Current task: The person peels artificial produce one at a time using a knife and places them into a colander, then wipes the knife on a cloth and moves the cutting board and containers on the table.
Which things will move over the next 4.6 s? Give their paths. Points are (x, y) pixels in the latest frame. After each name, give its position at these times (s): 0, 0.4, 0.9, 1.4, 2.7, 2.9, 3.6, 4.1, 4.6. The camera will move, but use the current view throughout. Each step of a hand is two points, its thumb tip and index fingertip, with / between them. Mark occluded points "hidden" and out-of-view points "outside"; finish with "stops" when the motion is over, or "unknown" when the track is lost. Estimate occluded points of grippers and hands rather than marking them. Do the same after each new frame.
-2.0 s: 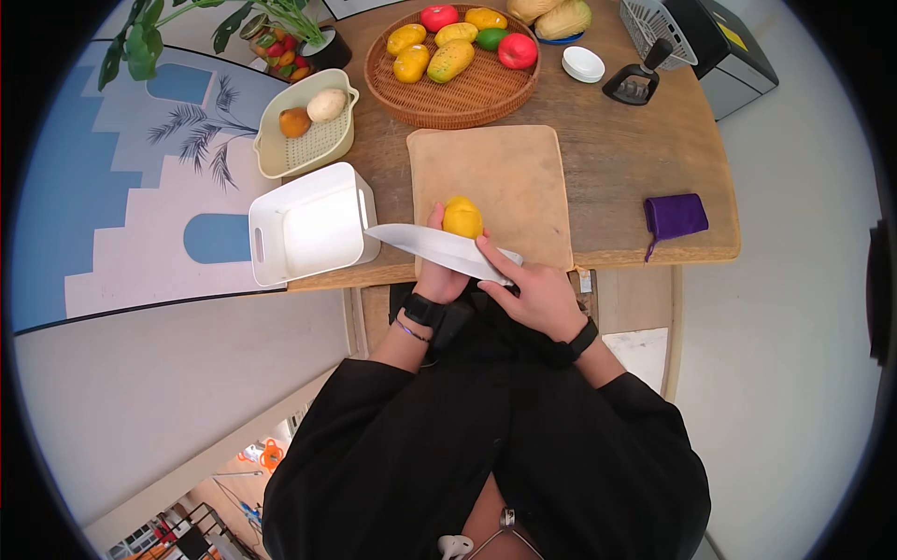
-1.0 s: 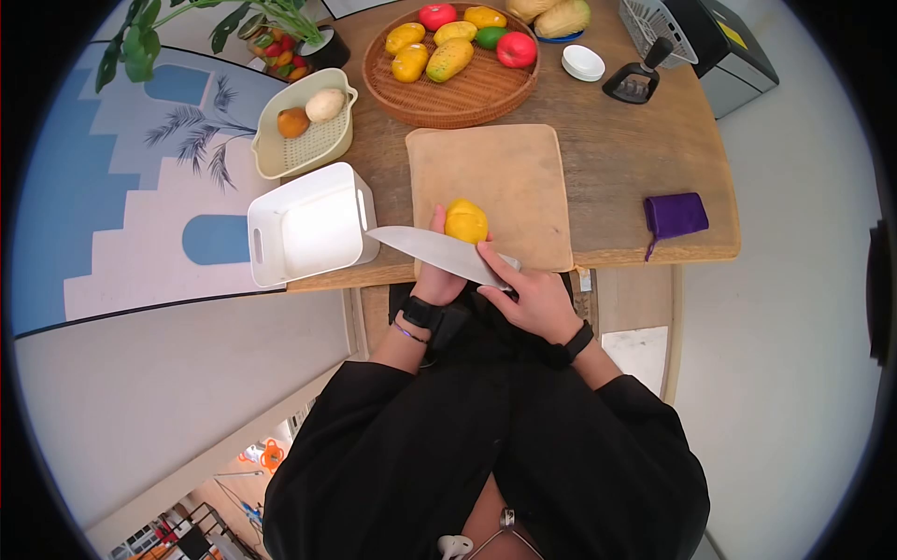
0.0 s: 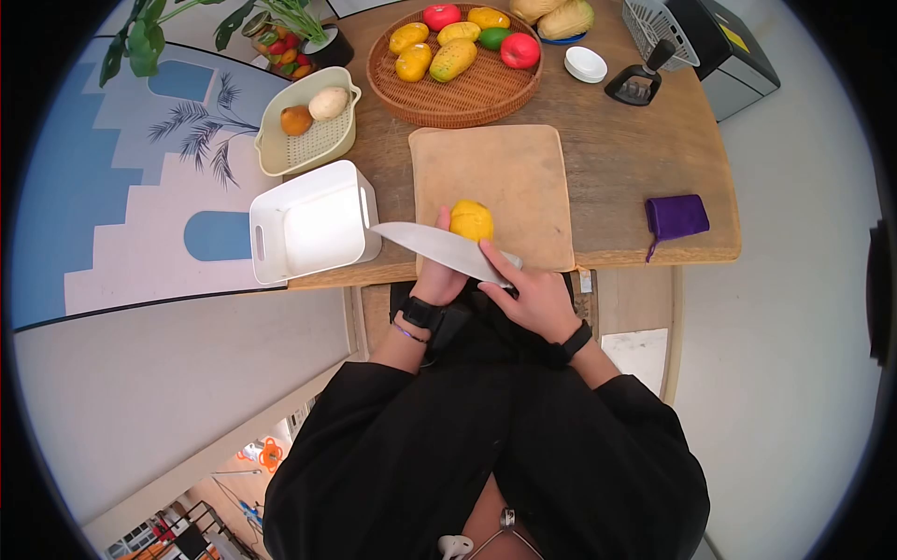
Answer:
large kitchen knife: (451, 251) (495, 204) (454, 253) (489, 210) (451, 236) (453, 231) (449, 233) (483, 200) (479, 210)
yellow artificial mango: (469, 227) (473, 244) (463, 224) (464, 225) (447, 218) (448, 213) (459, 216) (456, 223) (452, 233)
left hand: (436, 210)/(476, 210) (447, 214)/(488, 222) (437, 210)/(471, 209) (440, 208)/(465, 203) (423, 208)/(451, 205) (417, 206)/(447, 201) (428, 206)/(458, 202) (426, 204)/(463, 209) (426, 206)/(463, 208)
right hand: (487, 289)/(484, 242) (517, 245)/(525, 209) (489, 291)/(488, 245) (509, 262)/(521, 217) (487, 274)/(488, 229) (489, 269)/(494, 222) (486, 272)/(490, 224) (507, 247)/(522, 199) (499, 264)/(505, 217)

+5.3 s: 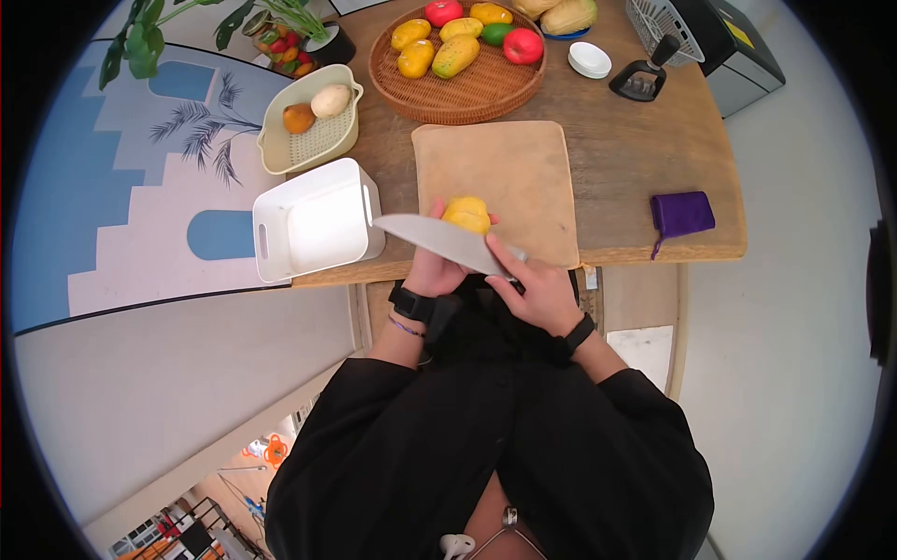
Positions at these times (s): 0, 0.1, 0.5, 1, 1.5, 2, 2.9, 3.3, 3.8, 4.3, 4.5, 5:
large kitchen knife: (453, 245) (480, 208) (509, 184) (515, 178) (535, 177) (518, 172) (565, 182) (545, 171) (510, 186) (499, 193) stops
yellow artificial mango: (465, 220) (463, 235) (471, 234) (288, 139) (309, 136) (307, 138) stops
orange-yellow artificial mango: (415, 57) (415, 57) (415, 57) (415, 57) (415, 57) (415, 57) (410, 50) (467, 129) (255, 515) (240, 478) (323, 534) (326, 547)
left hand: (431, 201)/(478, 205) (432, 201)/(479, 208) (448, 206)/(481, 211) (307, 152)/(282, 126) (309, 146)/(303, 127) (346, 92)/(337, 82) (420, 58)/(397, 63) (465, 158)/(478, 99) outside (259, 493)/(245, 510) (309, 541)/outside outside
right hand: (494, 280)/(490, 236) (507, 253)/(513, 211) (527, 241)/(534, 205) (533, 233)/(535, 207) (548, 237)/(552, 208) (536, 229)/(539, 199) (577, 241)/(579, 215) (558, 228)/(557, 202) (526, 248)/(525, 219) (515, 255)/(517, 223) stops

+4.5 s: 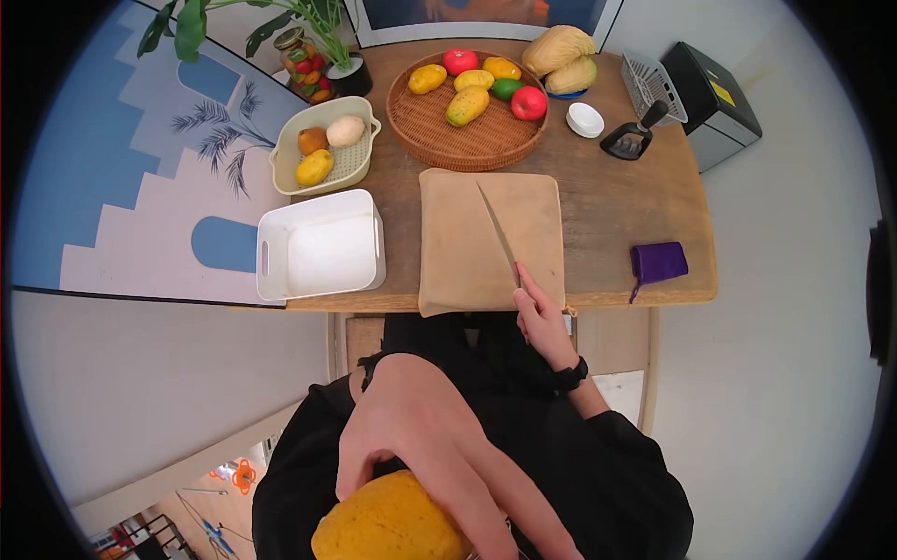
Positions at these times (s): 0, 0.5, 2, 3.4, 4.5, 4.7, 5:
large kitchen knife: (502, 237) (501, 237) (508, 231) (463, 271) (466, 271) (472, 257) (517, 225)
orange-yellow artificial mango: (391, 524) (397, 536) (478, 265) (472, 248) (480, 246) (486, 252) (480, 257)
left hand: (373, 534)/outside (397, 559)/outside (473, 253)/(480, 243) (447, 230)/(480, 238) (449, 236)/(492, 245) stops
right hand: (517, 292)/(517, 263) (517, 292)/(518, 263) (523, 285)/(525, 254) (495, 312)/(497, 269) (497, 310)/(497, 268) (498, 299)/(505, 259) (532, 271)/(542, 240)

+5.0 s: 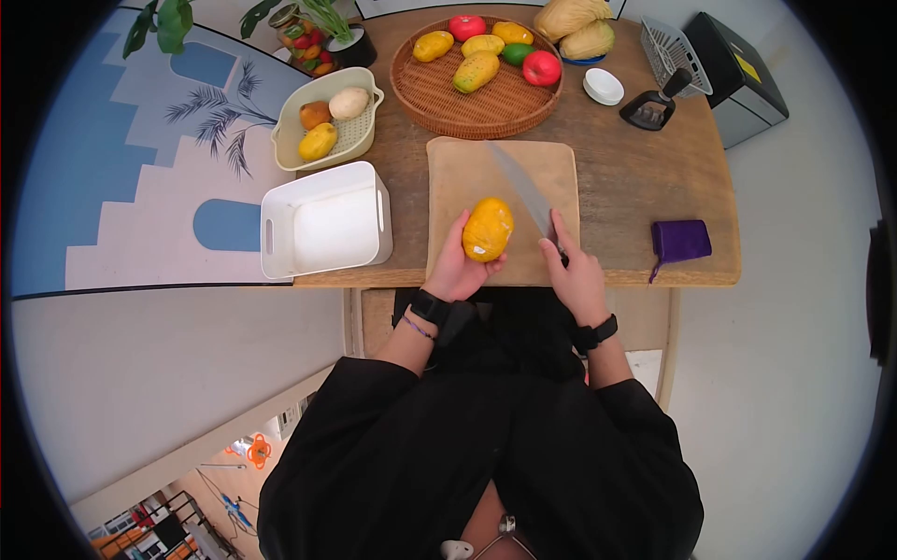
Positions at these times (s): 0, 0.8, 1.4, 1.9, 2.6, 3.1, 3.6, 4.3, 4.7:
large kitchen knife: (528, 196) (515, 197) (462, 248) (517, 192) (480, 224) (478, 228) (483, 234) (530, 192) (473, 242)
right hand: (544, 246)/(556, 213) (530, 243)/(540, 208) (496, 289)/(495, 244) (535, 241)/(544, 204) (502, 281)/(515, 228) (503, 277)/(511, 230) (513, 281)/(522, 231) (540, 243)/(552, 207) (504, 286)/(509, 235)

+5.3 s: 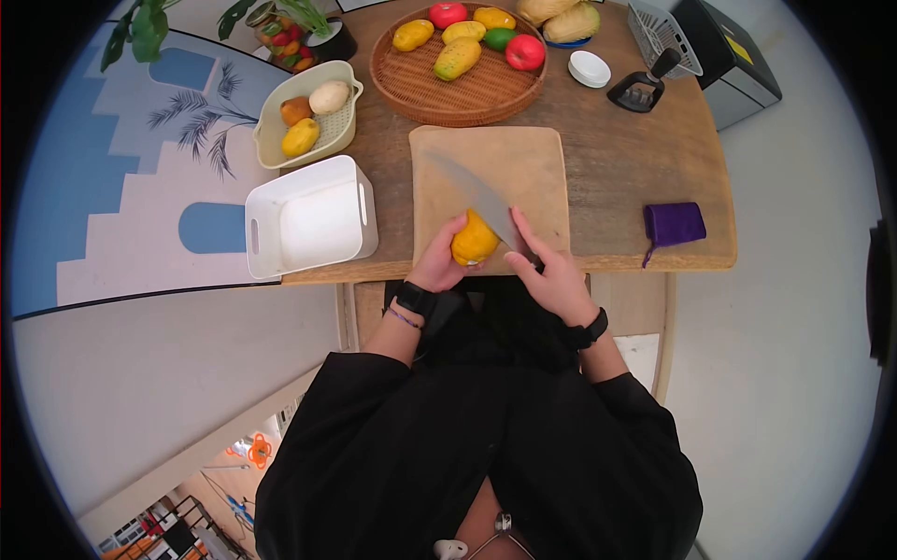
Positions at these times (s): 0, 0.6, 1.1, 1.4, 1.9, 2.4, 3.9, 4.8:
large kitchen knife: (485, 203) (473, 212) (504, 191) (493, 193) (483, 199) (496, 191) (481, 212) (489, 204)
orange-yellow artificial mango: (475, 237) (471, 231) (470, 222) (472, 220) (467, 218) (474, 219) (448, 208) (463, 215)
left hand: (458, 212)/(491, 216) (461, 218)/(467, 200) (474, 229)/(471, 200) (480, 234)/(472, 201) (489, 242)/(464, 196) (472, 238)/(465, 200) (431, 190)/(460, 184) (440, 193)/(480, 200)
right hand: (511, 257)/(518, 208) (507, 265)/(510, 214) (518, 240)/(527, 195) (515, 247)/(522, 202) (509, 250)/(515, 202) (513, 245)/(521, 204) (504, 263)/(515, 210) (517, 250)/(532, 199)

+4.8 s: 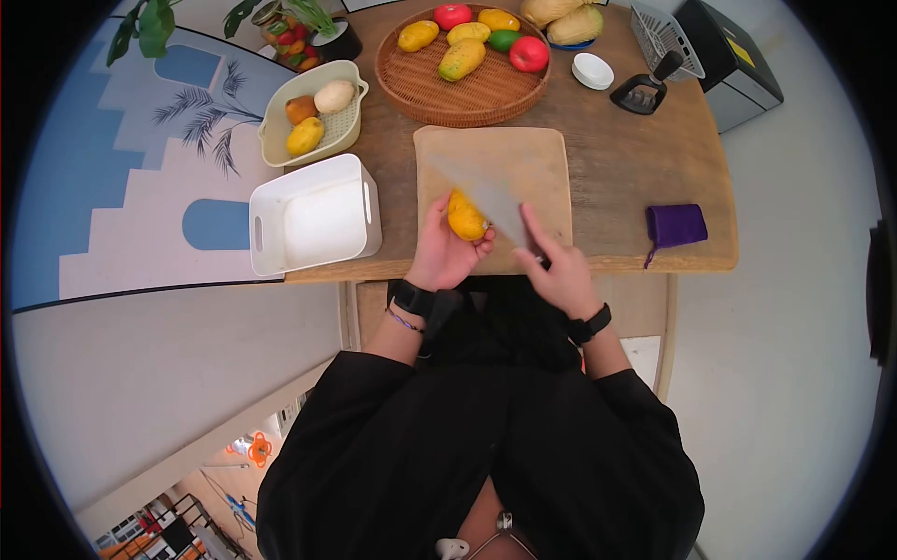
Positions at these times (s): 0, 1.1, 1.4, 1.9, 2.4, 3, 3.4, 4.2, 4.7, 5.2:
large kitchen knife: (493, 203) (452, 230) (483, 193) (461, 223) (506, 185) (456, 232) (502, 186) (458, 220) (453, 231) (476, 200)
left hand: (445, 192)/(483, 199) (444, 195)/(484, 200) (445, 205)/(478, 209) (445, 196)/(479, 199) (458, 207)/(491, 218) (442, 196)/(478, 200) (443, 201)/(477, 209) (443, 204)/(480, 209) (444, 201)/(475, 202) (440, 208)/(477, 207)
right hand: (520, 249)/(535, 198) (490, 273)/(486, 226) (513, 244)/(513, 195) (502, 265)/(503, 215) (524, 230)/(533, 189) (493, 271)/(490, 225) (522, 236)/(533, 197) (495, 268)/(495, 218) (495, 270)/(494, 222) (502, 254)/(505, 205)

